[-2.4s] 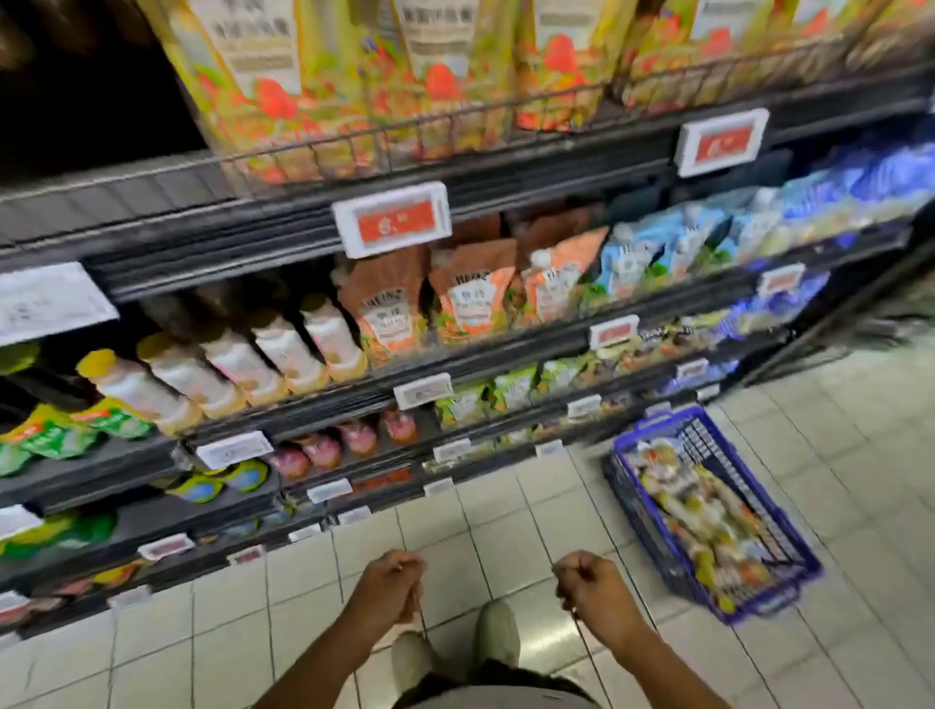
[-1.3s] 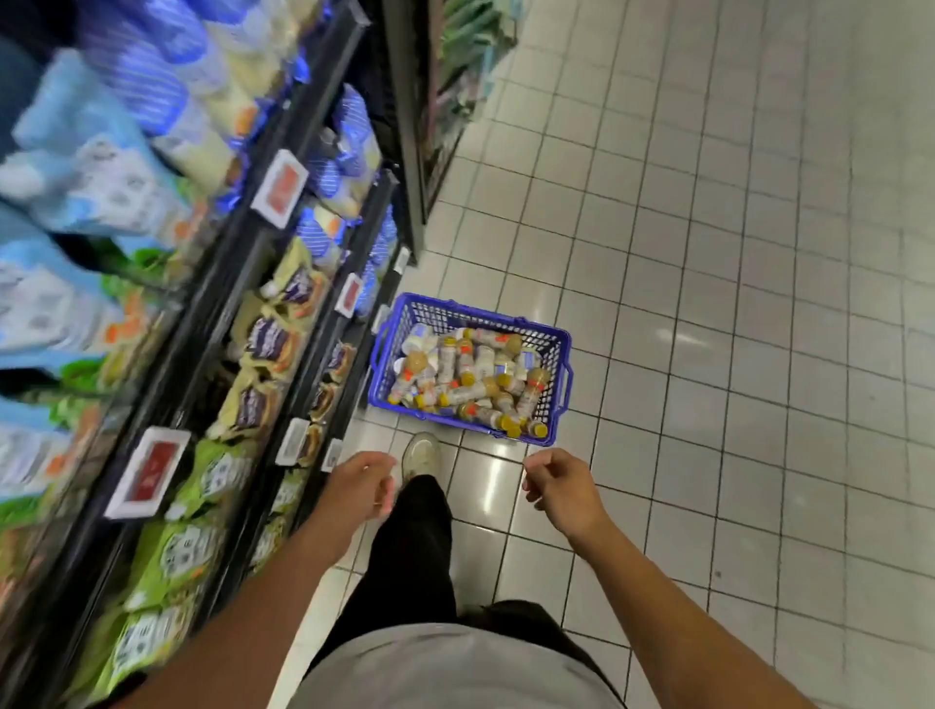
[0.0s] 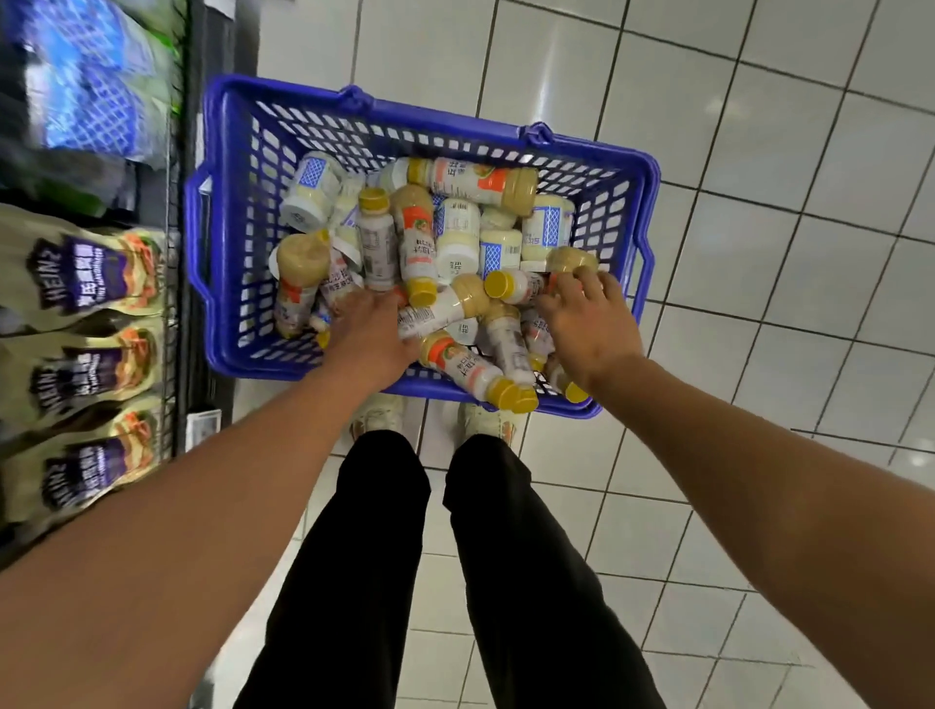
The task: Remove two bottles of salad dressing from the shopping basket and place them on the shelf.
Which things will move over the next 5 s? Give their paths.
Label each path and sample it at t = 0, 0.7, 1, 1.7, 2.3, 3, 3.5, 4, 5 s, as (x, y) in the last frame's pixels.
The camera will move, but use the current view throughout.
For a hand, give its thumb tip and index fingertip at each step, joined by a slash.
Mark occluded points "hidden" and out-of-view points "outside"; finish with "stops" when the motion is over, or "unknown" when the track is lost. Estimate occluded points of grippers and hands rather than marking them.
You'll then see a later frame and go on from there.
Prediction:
yellow-capped sesame dressing bottle: (443, 307) (444, 317) (443, 311) (421, 196) hidden hidden hidden hidden hidden
left hand: (418, 344)/(399, 302) (433, 340)/(426, 293) (451, 329)/(437, 293) (398, 114)/(420, 112) unknown
right hand: (558, 343)/(541, 293) (575, 335)/(532, 296) (582, 347)/(520, 307) (561, 257)/(553, 206) unknown

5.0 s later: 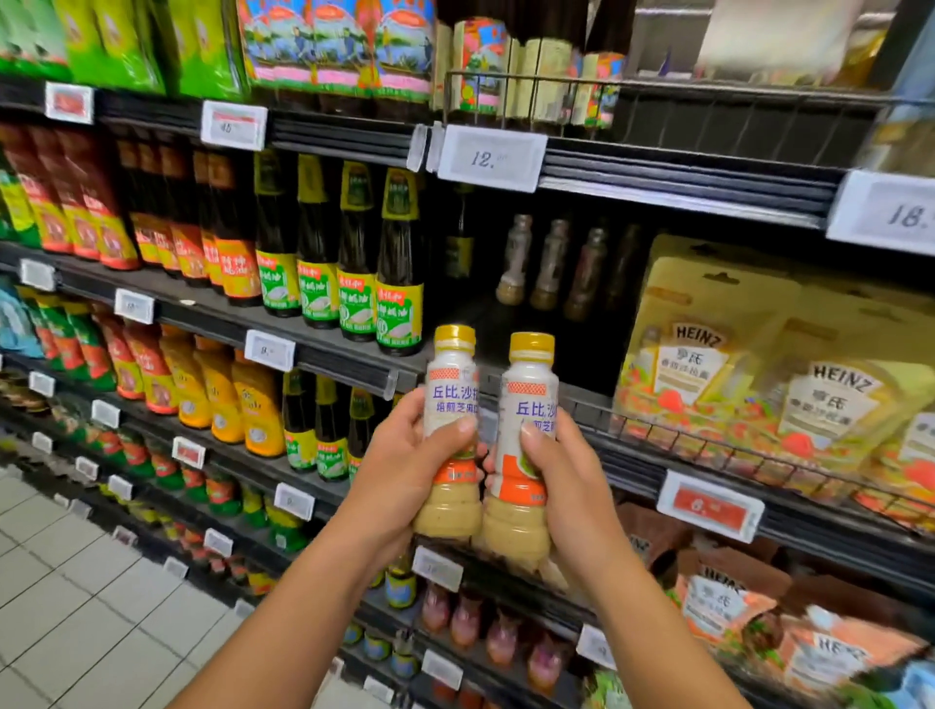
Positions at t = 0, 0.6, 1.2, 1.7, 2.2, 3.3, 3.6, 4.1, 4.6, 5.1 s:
yellow-capped sesame dressing bottle: (450, 433) (482, 289) (495, 305) (491, 312) (496, 311) (509, 268) (510, 264) (511, 264) (511, 264) hidden
yellow-capped sesame dressing bottle: (522, 446) (547, 308) (536, 317) (535, 326) (542, 326) (540, 280) (540, 277) (541, 276) (541, 276) hidden
left hand: (477, 422)/(468, 398) (496, 284)/(502, 268) (506, 313)/(508, 280) (502, 325)/(503, 288) (499, 359)/(489, 320) (490, 282)/(496, 280) (492, 279)/(498, 280) (525, 285)/(524, 269) (600, 348)/(608, 334) outside
right hand: (519, 433)/(500, 413) (536, 291)/(535, 298) (523, 326)/(539, 293) (522, 334)/(542, 301) (510, 362)/(543, 346) (523, 303)/(540, 295) (523, 299)/(537, 295) (527, 289)/(531, 287) (617, 378)/(617, 375) outside

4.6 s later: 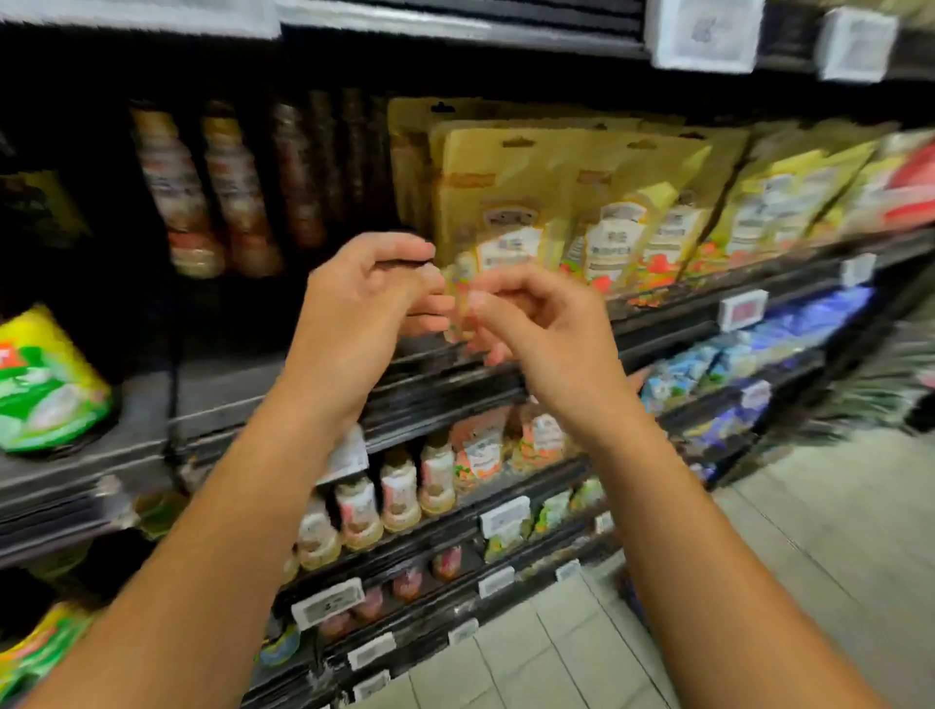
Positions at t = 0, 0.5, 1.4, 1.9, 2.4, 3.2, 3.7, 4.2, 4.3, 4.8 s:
yellow-capped sesame dressing bottle: hidden hidden hidden (743, 590) (743, 590) (724, 598) (752, 586) (834, 567) (852, 559) (917, 494)
yellow-capped sesame dressing bottle: hidden hidden hidden (780, 646) (780, 646) (752, 655) (789, 644) (889, 590) (914, 574) outside
left hand: (436, 272)/(431, 250) (802, 427)/(818, 414) (903, 469)/(916, 467) (871, 483)/(877, 486) (743, 569)/(755, 571) (724, 607)/(737, 598) (772, 582)/(771, 584) (842, 543)/(859, 568) (864, 534)/(875, 561) outside
right hand: (470, 300)/(470, 296) (887, 471)/(896, 470) outside outside (820, 648)/(817, 648) (746, 659)/(755, 649) (781, 641)/(789, 636) (906, 578)/(887, 575) (934, 560)/(900, 558) outside

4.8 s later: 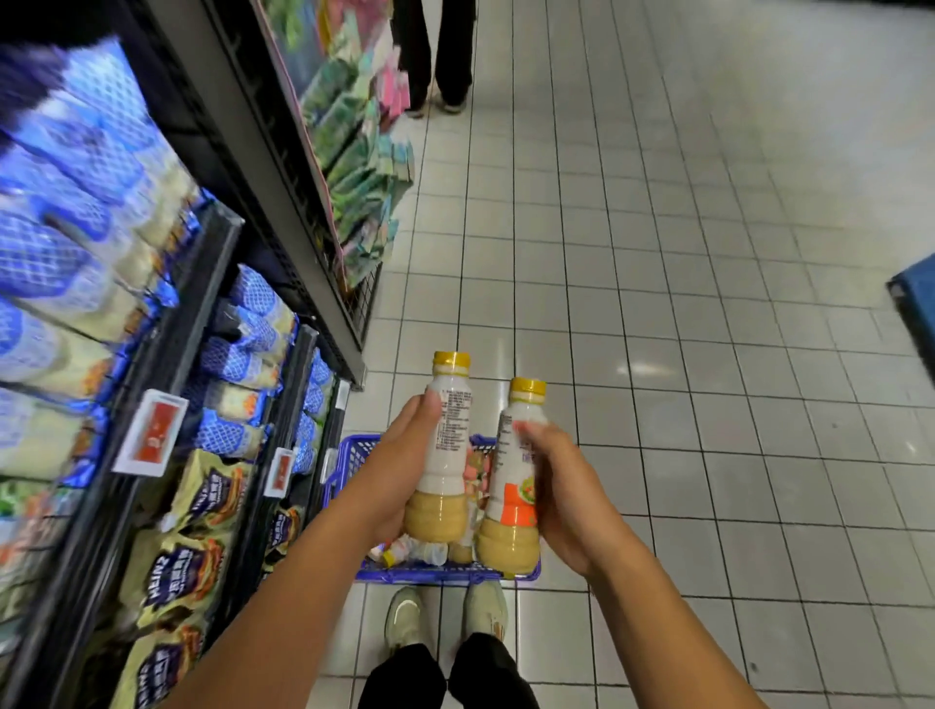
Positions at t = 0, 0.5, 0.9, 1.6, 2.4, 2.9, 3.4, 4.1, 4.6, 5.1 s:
yellow-capped sesame dressing bottle: (443, 447) (396, 424) (379, 451) outside hidden hidden hidden hidden hidden hidden
yellow-capped sesame dressing bottle: (516, 477) (504, 433) (467, 439) outside hidden hidden hidden hidden hidden hidden
left hand: (440, 391)/(462, 397) (418, 417)/(418, 375) (422, 431)/(406, 386) outside unknown
right hand: (511, 424)/(489, 423) (483, 428)/(476, 394) (433, 437)/(427, 379) outside unknown

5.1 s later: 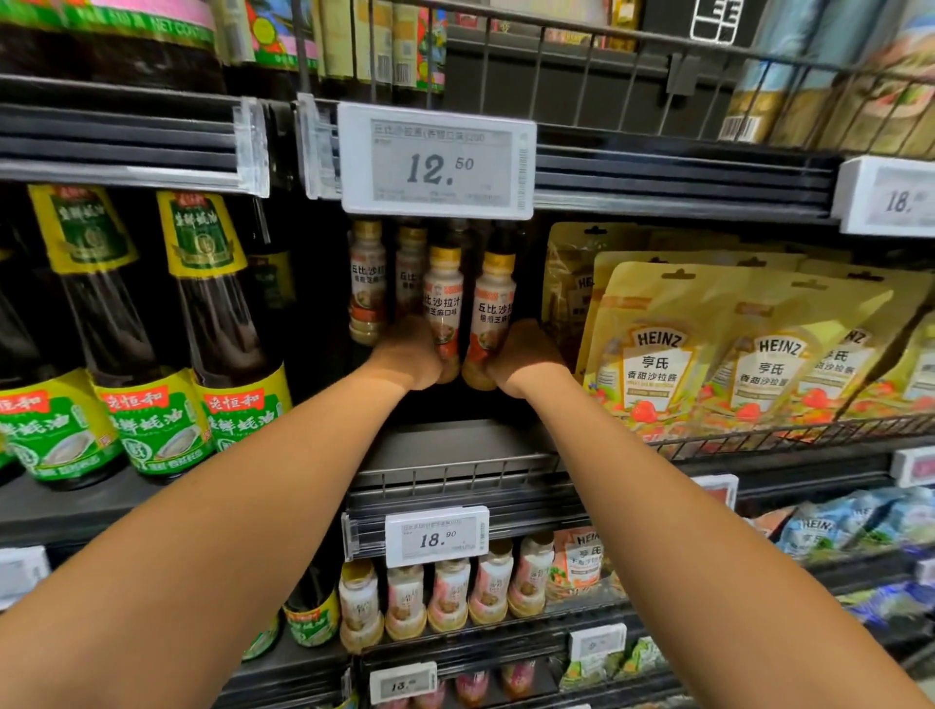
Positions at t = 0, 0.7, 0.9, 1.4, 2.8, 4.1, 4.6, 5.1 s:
yellow-capped sesame dressing bottle: (443, 311) (457, 286) (460, 284) (461, 283) hidden hidden hidden hidden
yellow-capped sesame dressing bottle: (489, 319) (501, 286) (502, 283) (504, 284) hidden hidden hidden hidden
left hand: (447, 360)/(445, 346) (455, 315)/(428, 313) (451, 311)/(429, 306) (459, 312)/(441, 321) outside outside outside outside
right hand: (471, 360)/(488, 344) (488, 318)/(494, 320) (490, 314)/(497, 312) (474, 322)/(477, 320) outside outside outside outside

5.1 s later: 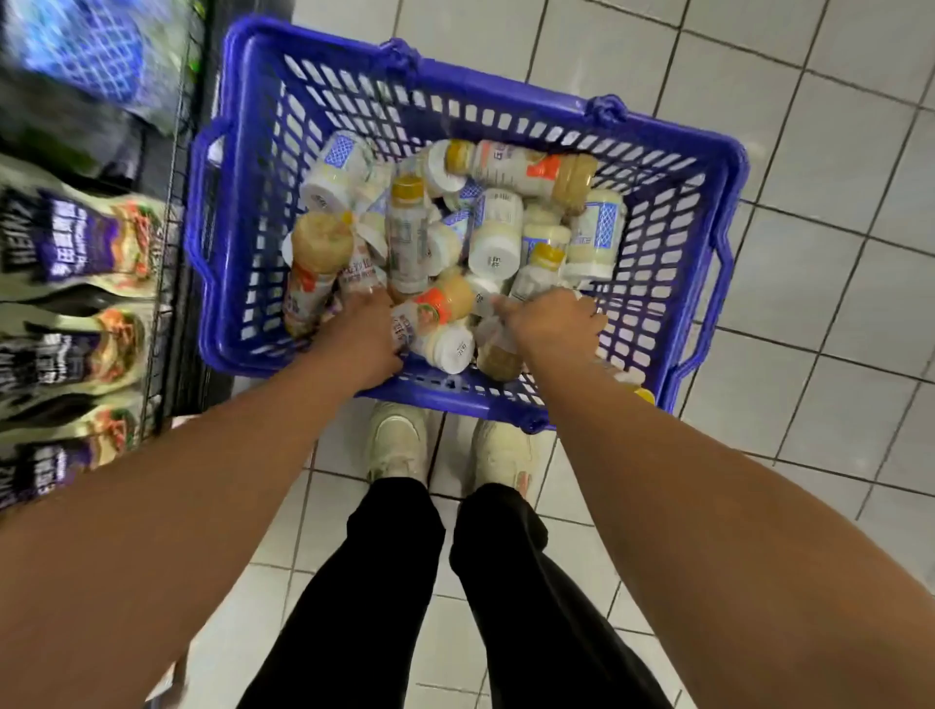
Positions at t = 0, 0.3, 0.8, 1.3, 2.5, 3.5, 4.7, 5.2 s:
yellow-capped sesame dressing bottle: (428, 310) (414, 297) (444, 233) hidden hidden hidden hidden hidden
yellow-capped sesame dressing bottle: (522, 304) (526, 299) (536, 272) hidden hidden hidden hidden hidden
left hand: (398, 364)/(383, 312) (415, 325)/(387, 272) (466, 178)/(467, 155) unknown
right hand: (496, 295)/(545, 307) (503, 295)/(536, 303) (535, 246)/(518, 249) unknown

